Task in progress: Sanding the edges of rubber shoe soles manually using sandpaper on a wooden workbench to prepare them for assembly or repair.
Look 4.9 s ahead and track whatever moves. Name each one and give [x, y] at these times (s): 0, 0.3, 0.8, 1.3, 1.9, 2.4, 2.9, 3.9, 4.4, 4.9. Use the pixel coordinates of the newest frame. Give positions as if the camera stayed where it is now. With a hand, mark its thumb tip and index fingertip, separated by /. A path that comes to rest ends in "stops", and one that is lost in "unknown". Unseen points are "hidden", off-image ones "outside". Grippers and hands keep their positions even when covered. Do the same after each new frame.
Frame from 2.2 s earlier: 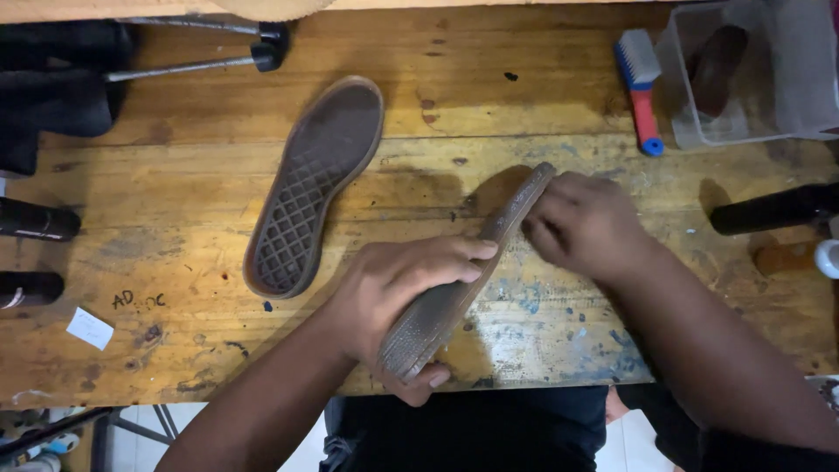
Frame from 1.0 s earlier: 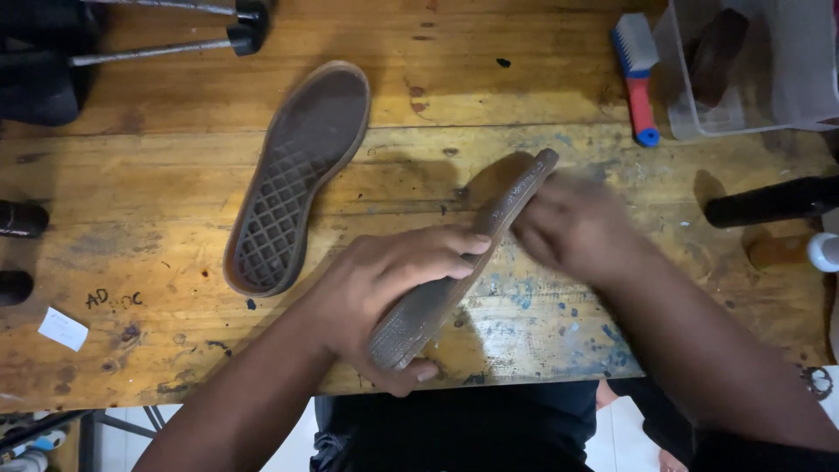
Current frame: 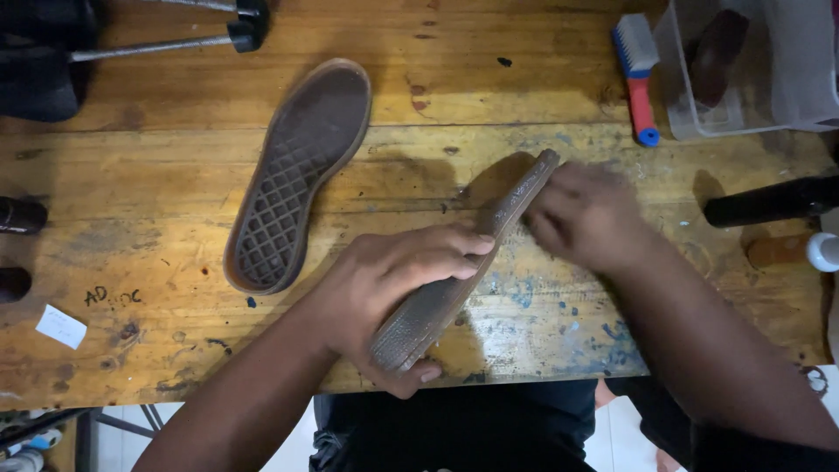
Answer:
right hand: [527, 206]/[522, 201] [536, 202]/[530, 205] [523, 216]/[520, 217] [516, 222]/[514, 220] [518, 221]/[513, 219] [527, 219]/[522, 219] [532, 205]/[532, 204] [529, 216]/[530, 223] [525, 215]/[524, 218] [535, 208]/[534, 212]

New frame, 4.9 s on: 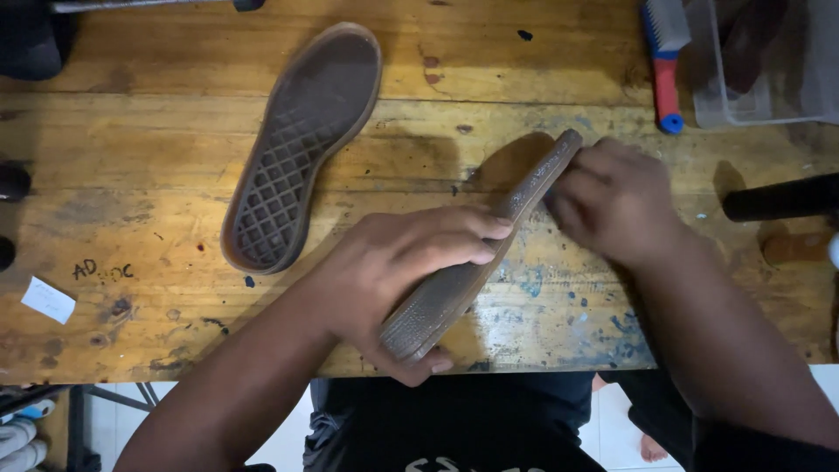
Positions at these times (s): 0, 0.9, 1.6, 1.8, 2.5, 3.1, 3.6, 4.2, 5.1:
left hand: [448, 373]/[486, 254] [448, 372]/[487, 256] [447, 368]/[483, 256] [445, 366]/[481, 254] [449, 364]/[486, 250] [442, 364]/[482, 252] stops
right hand: [550, 196]/[549, 200] [536, 206]/[536, 206] [544, 200]/[542, 201] [536, 204]/[535, 206] [578, 175]/[571, 158] [575, 176]/[572, 161] [578, 194]/[573, 154] [589, 183]/[578, 187] [582, 185]/[564, 153]

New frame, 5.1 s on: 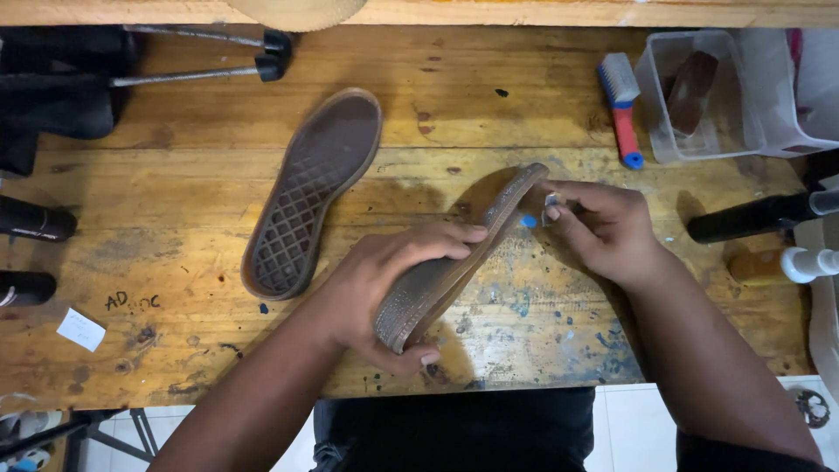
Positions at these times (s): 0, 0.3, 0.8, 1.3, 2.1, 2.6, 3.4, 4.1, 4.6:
small piece of sandpaper: [551, 207] [548, 200] [533, 200] [527, 206] hidden hidden hidden hidden hidden
left hand: [438, 358]/[462, 254] [442, 357]/[463, 254] [445, 350]/[463, 250] [445, 352]/[464, 250] [450, 362]/[471, 259] [449, 352]/[471, 256] [445, 354]/[468, 259] [448, 356]/[471, 263] [454, 364]/[478, 267]
right hand: [553, 212]/[536, 186] [557, 207]/[538, 177] [542, 217]/[534, 201] [533, 219]/[528, 204] [532, 219]/[529, 216] [524, 231]/[524, 229] [521, 238]/[518, 232] [519, 242]/[518, 236] [517, 238]/[524, 242]

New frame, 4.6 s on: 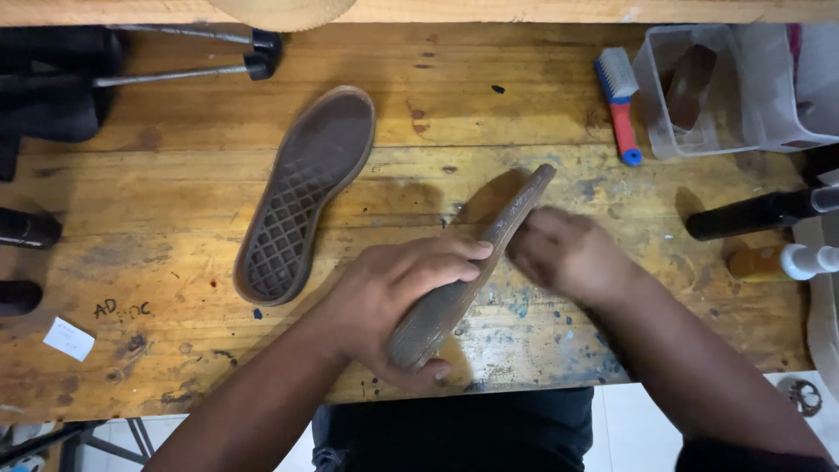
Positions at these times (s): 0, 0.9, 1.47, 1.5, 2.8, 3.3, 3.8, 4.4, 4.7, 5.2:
right hand: [514, 238]/[522, 242] [504, 252]/[502, 247] [505, 252]/[499, 246] [502, 256]/[499, 250] [509, 246]/[514, 250] [499, 264]/[493, 252] [504, 259]/[507, 257] [507, 258]/[509, 262] [500, 260]/[497, 251] [504, 254]/[502, 247]

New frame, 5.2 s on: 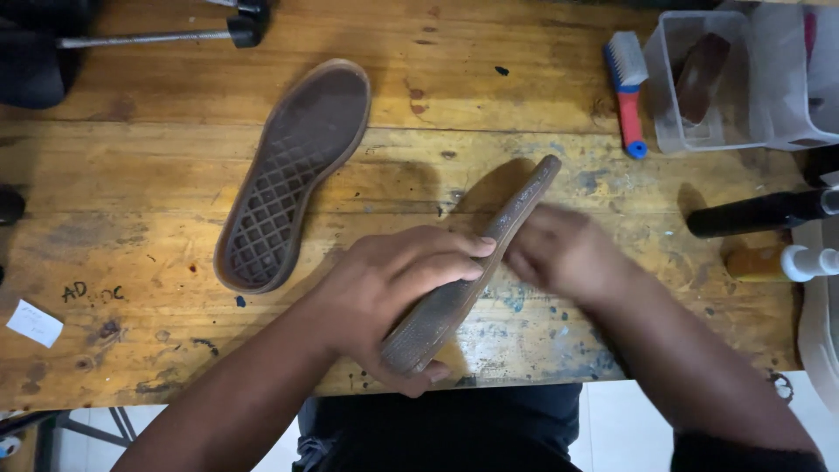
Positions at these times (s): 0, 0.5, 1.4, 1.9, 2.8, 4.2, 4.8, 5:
right hand: [504, 247]/[502, 240] [517, 231]/[516, 230] [525, 222]/[528, 230] [509, 241]/[508, 243] [509, 237]/[502, 234] [510, 236]/[512, 236] [513, 232]/[512, 234] [533, 211]/[537, 227]

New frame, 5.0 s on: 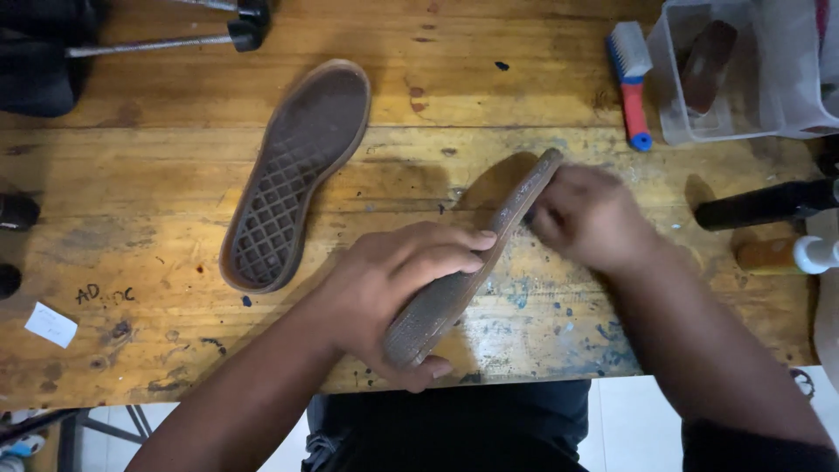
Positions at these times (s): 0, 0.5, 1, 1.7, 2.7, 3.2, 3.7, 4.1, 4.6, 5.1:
brown rubber shoe sole: [471, 266] [473, 269] [481, 264] [487, 255] [487, 265] [485, 263] [490, 258] [489, 257] stops
left hand: [450, 374]/[475, 264] [454, 375]/[480, 266] [461, 369]/[486, 265] [461, 353]/[491, 262] [459, 370]/[492, 269] [458, 377]/[488, 272] [458, 371]/[487, 268] [459, 363]/[489, 269] [461, 348]/[488, 264] [464, 350]/[490, 263]
right hand: [534, 208]/[539, 223] [524, 218]/[526, 228] [519, 226]/[521, 235] [518, 224]/[525, 234] [529, 210]/[529, 217] [512, 232]/[511, 242] [509, 232]/[505, 231] [508, 237]/[501, 237] [507, 234]/[502, 234] [520, 217]/[519, 228]

